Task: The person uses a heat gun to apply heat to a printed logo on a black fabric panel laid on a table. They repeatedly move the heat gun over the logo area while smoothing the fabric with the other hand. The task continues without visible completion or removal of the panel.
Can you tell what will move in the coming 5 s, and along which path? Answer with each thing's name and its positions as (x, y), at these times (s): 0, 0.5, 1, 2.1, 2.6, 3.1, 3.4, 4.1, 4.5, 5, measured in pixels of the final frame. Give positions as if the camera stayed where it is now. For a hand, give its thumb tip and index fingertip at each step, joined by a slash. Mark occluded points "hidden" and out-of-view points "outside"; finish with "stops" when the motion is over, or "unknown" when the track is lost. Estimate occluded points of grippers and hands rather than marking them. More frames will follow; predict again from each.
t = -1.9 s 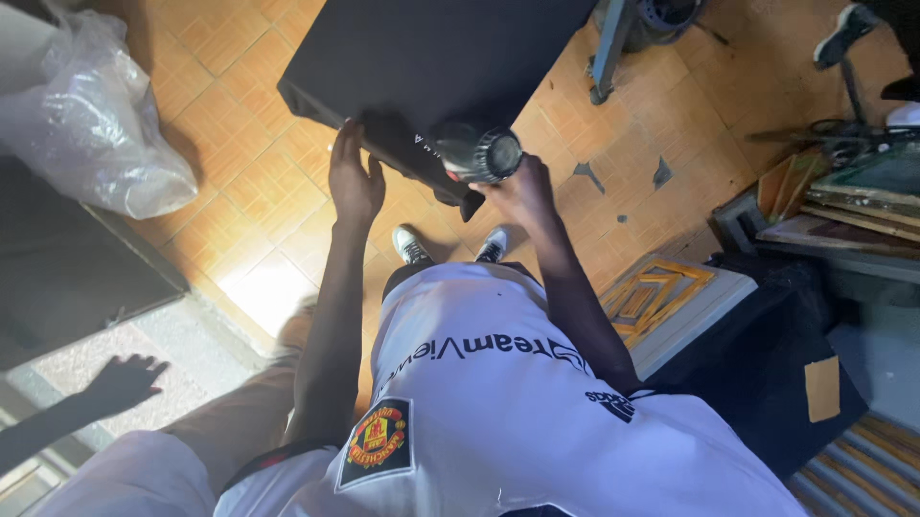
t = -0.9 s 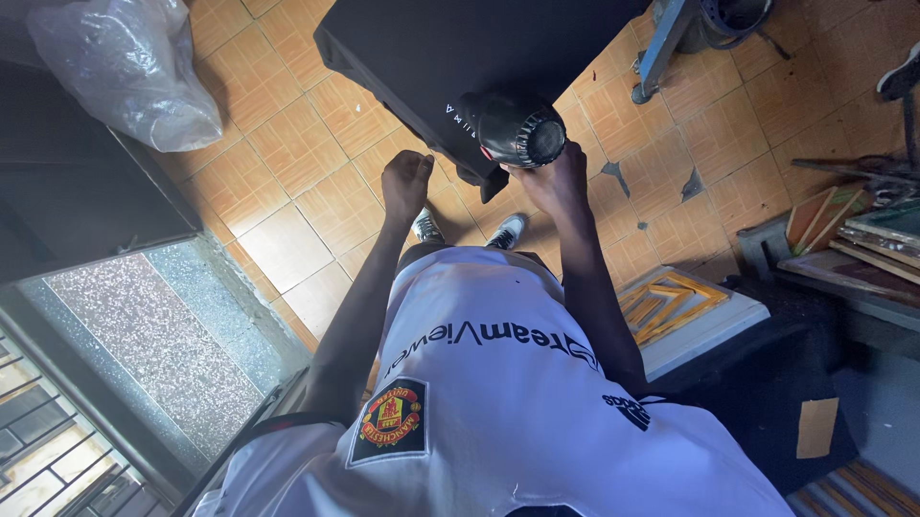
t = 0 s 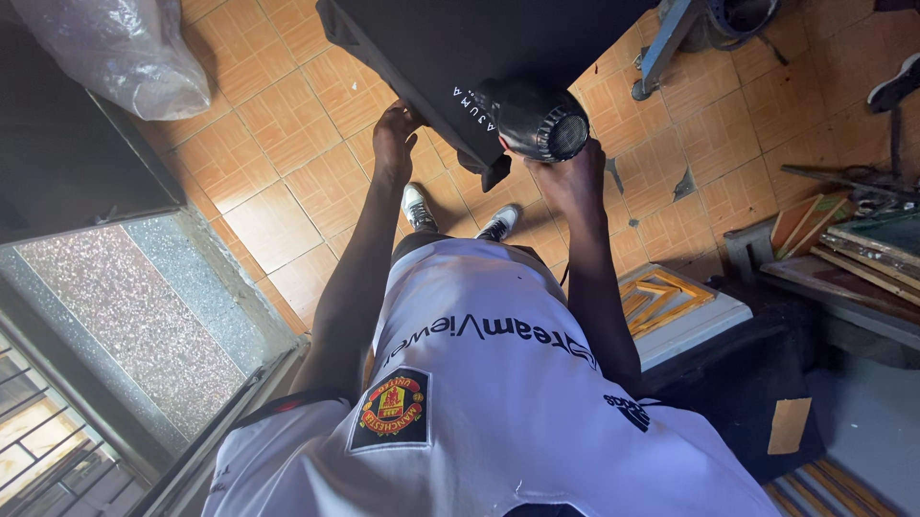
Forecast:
black heat gun: (535, 121) (549, 120) (520, 109) (531, 127) (550, 126) (539, 122) (526, 129) (534, 121) (557, 133) (532, 121)
left hand: (399, 110)/(412, 97) (394, 121)/(401, 114) (396, 110)/(397, 109) (383, 113)/(383, 104) (452, 135)/(433, 83) (430, 141)/(429, 118) (426, 141)/(424, 126) (419, 125)/(420, 98) (423, 113)/(410, 76) (426, 119)/(416, 80)
right hand: (527, 151)/(544, 147) (535, 162)/(552, 144) (513, 149)/(528, 132) (514, 163)/(535, 141) (529, 164)/(554, 145) (531, 158)/(543, 142) (528, 165)/(534, 150) (522, 163)/(539, 133) (548, 174)/(564, 163) (533, 157)/(550, 153)

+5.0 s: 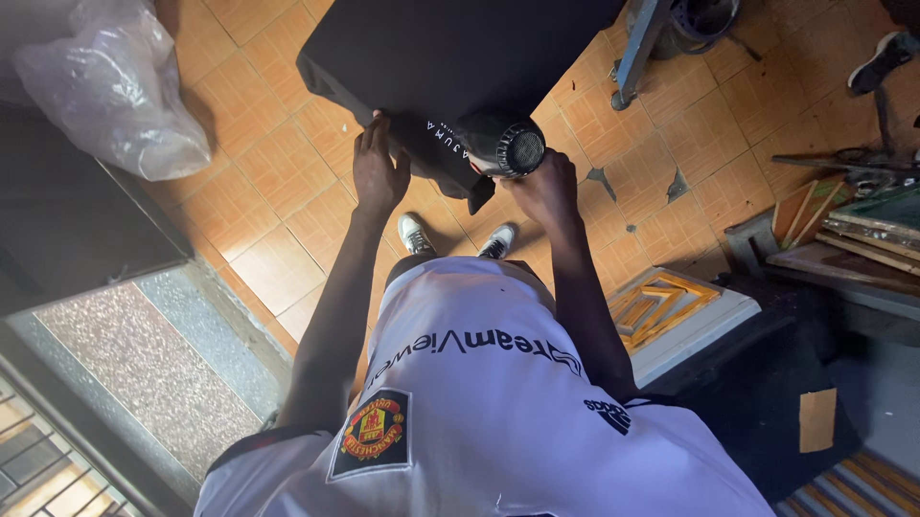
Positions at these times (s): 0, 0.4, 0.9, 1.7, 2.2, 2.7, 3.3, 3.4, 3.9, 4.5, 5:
black heat gun: (499, 145) (504, 149) (499, 154) (525, 152) (513, 156) (519, 156) (499, 165) (501, 160) (486, 164) (513, 174) (478, 141)
left hand: (403, 154)/(389, 120) (402, 158)/(393, 123) (402, 159)/(395, 126) (409, 150)/(396, 120) (383, 140)/(373, 132) (395, 125)/(398, 134) (382, 156)/(382, 148) (375, 159)/(377, 153) (395, 141)/(394, 117) (396, 142)/(402, 130) (367, 84)/(336, 50)
right hand: (504, 178)/(521, 173) (507, 182)/(524, 180) (506, 185)/(519, 183) (521, 190)/(538, 187) (511, 189)/(528, 183) (519, 184)/(533, 187) (501, 197)/(518, 196) (503, 190)/(519, 189) (492, 189)/(504, 190) (506, 203)/(519, 201) (466, 176)/(499, 167)

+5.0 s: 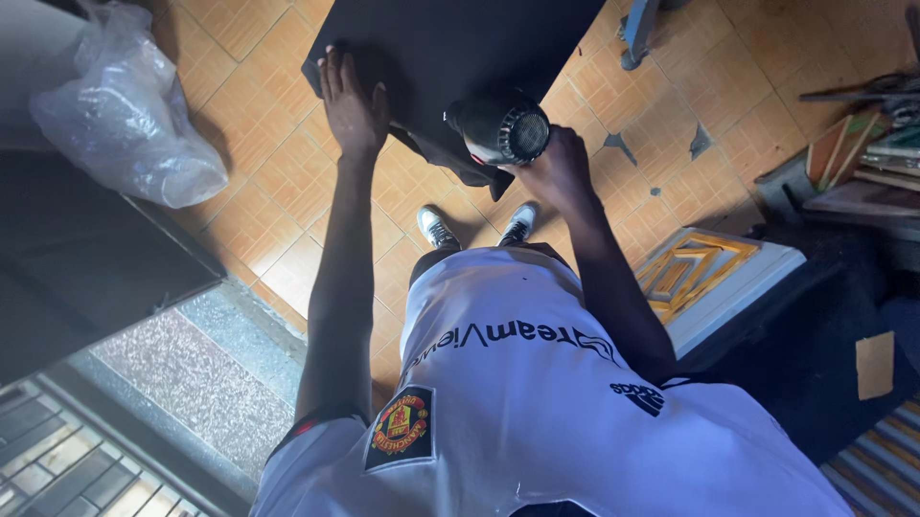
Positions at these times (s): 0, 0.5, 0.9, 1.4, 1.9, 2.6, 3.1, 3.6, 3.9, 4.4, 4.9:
black heat gun: (502, 128) (517, 147) (499, 152) (516, 137) (537, 130) (547, 154) (570, 153) (635, 176) (659, 196) (676, 229) (662, 254)
black fabric panel with white logo on a board: (457, 50) (457, 50) (457, 50) (457, 50) (482, 25) (509, 40) (553, 55) (594, 56) (612, 73) (610, 82) (605, 98)
left hand: (380, 84)/(345, 53) (381, 86)/(350, 53) (376, 83)/(355, 59) (371, 78)/(355, 59) (382, 91)/(364, 68) (384, 111)/(373, 90) (420, 128)/(416, 118) (483, 130)/(478, 112) (512, 137)/(509, 119) (541, 152)/(533, 134) (543, 154)/(536, 138)
right hand: (493, 166)/(526, 152) (503, 181)/(520, 167) (503, 184)/(515, 185) (522, 169)/(533, 169) (528, 162)/(542, 156) (535, 185)/(553, 179) (554, 189)/(569, 178) (609, 205)/(629, 200) (629, 213)/(654, 211) (641, 232)/(672, 239) (639, 276)/(642, 278)

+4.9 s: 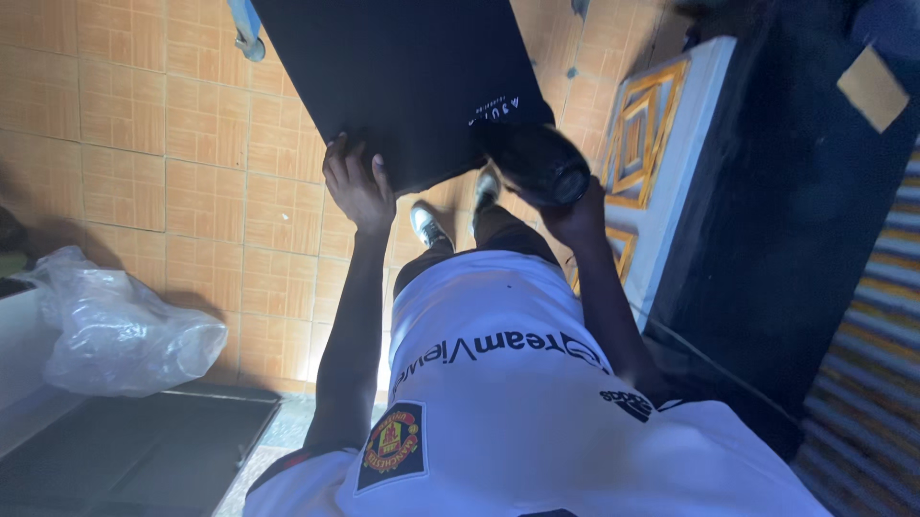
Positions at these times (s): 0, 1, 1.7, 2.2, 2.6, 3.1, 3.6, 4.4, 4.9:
black heat gun: (539, 162) (544, 123) (589, 119) (581, 113) (592, 90) (583, 98) (571, 133) (606, 76) (622, 61)
black fabric panel with white logo on a board: (402, 60) (415, 32) (436, 11) (433, 24) (427, 31) (438, 45) (433, 35) (438, 3) (444, 7)
left hand: (377, 156)/(364, 145) (393, 148)/(369, 132) (420, 147)/(408, 128) (411, 154)/(382, 136) (405, 166)/(379, 157) (403, 150)/(380, 135) (414, 142)/(396, 123) (484, 124)/(475, 107) (461, 142)/(465, 127)
right hand: (531, 197)/(541, 194) (564, 157)/(574, 155) (567, 157)/(582, 155) (589, 150)/(596, 142) (601, 121)/(612, 124) (573, 150)/(578, 140) (563, 169)/(572, 160) (626, 101)/(633, 89) (633, 93)/(644, 93)

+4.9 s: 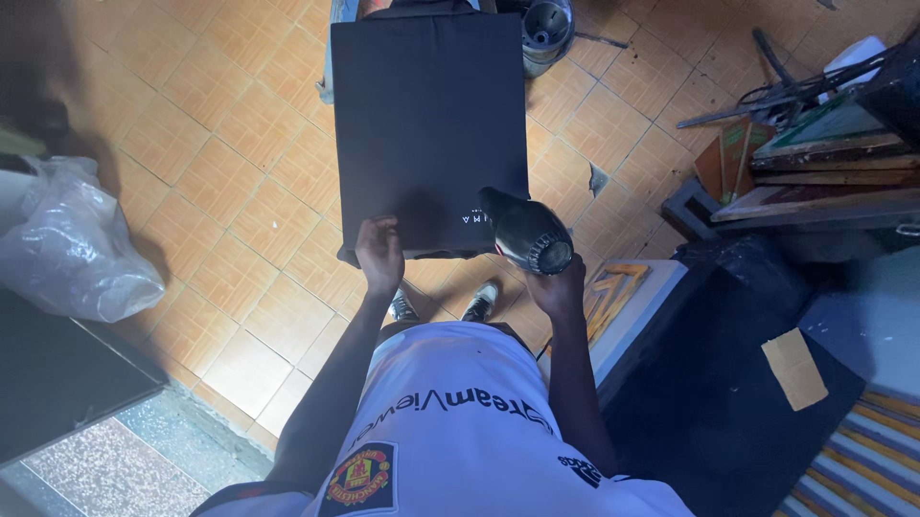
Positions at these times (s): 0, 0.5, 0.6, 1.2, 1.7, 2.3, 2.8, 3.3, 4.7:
black heat gun: (529, 233) (527, 230) (525, 231) (516, 248) (535, 241) (512, 250) (533, 244) (558, 241) (543, 241)
left hand: (390, 231)/(397, 221) (386, 227)/(390, 220) (384, 227)/(387, 220) (398, 233)/(401, 224) (378, 231)/(380, 220) (381, 235)/(381, 220) (389, 235)/(386, 225) (390, 237)/(386, 225) (385, 238)/(376, 226)
right hand: (530, 260)/(538, 265) (511, 257)/(530, 262) (505, 254)/(524, 256) (517, 273)/(525, 272) (508, 263)/(514, 252) (505, 277)/(515, 274) (518, 268)/(530, 261) (530, 274)/(548, 243) (525, 276)/(538, 245)

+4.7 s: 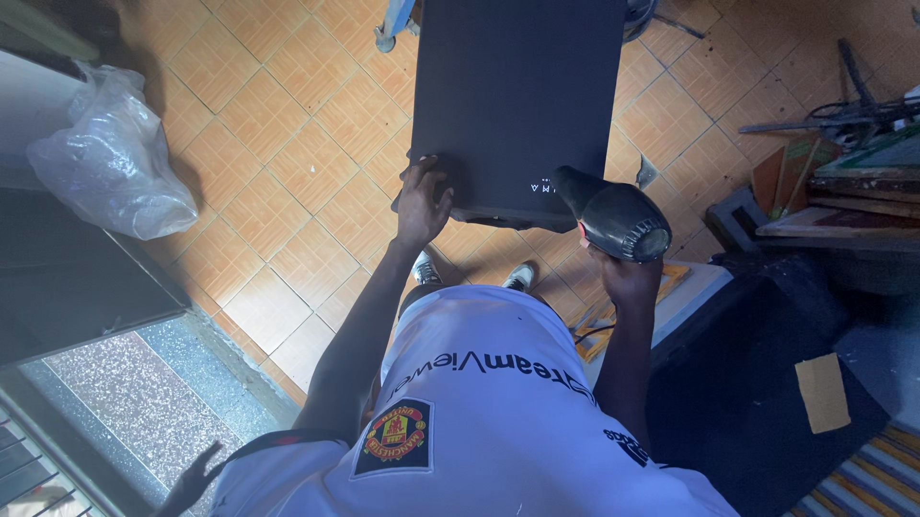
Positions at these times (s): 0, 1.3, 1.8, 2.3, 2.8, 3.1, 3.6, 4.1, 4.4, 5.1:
black heat gun: (617, 218) (626, 208) (622, 215) (598, 216) (579, 229) (579, 222) (562, 220) (565, 221) (588, 220) (568, 219)
black fabric panel with white logo on a board: (513, 98) (513, 97) (509, 98) (511, 93) (513, 88) (515, 87) (512, 91) (511, 90) (512, 92) (532, 104)
left hand: (451, 191)/(444, 177) (447, 191)/(442, 175) (448, 189)/(441, 171) (453, 175)/(441, 147) (448, 173)/(430, 137) (449, 181)/(430, 149) (448, 174)/(431, 146) (456, 181)/(434, 154) (457, 172)/(433, 148) (536, 236)/(536, 167)
right hand: (590, 251)/(610, 221) (586, 244)/(610, 205) (599, 249)/(613, 213) (578, 251)/(592, 224) (574, 246)/(584, 235) (567, 251)/(579, 234) (556, 248)/(564, 239) (556, 244)/(569, 236) (580, 257)/(593, 247) (564, 242)/(581, 242)

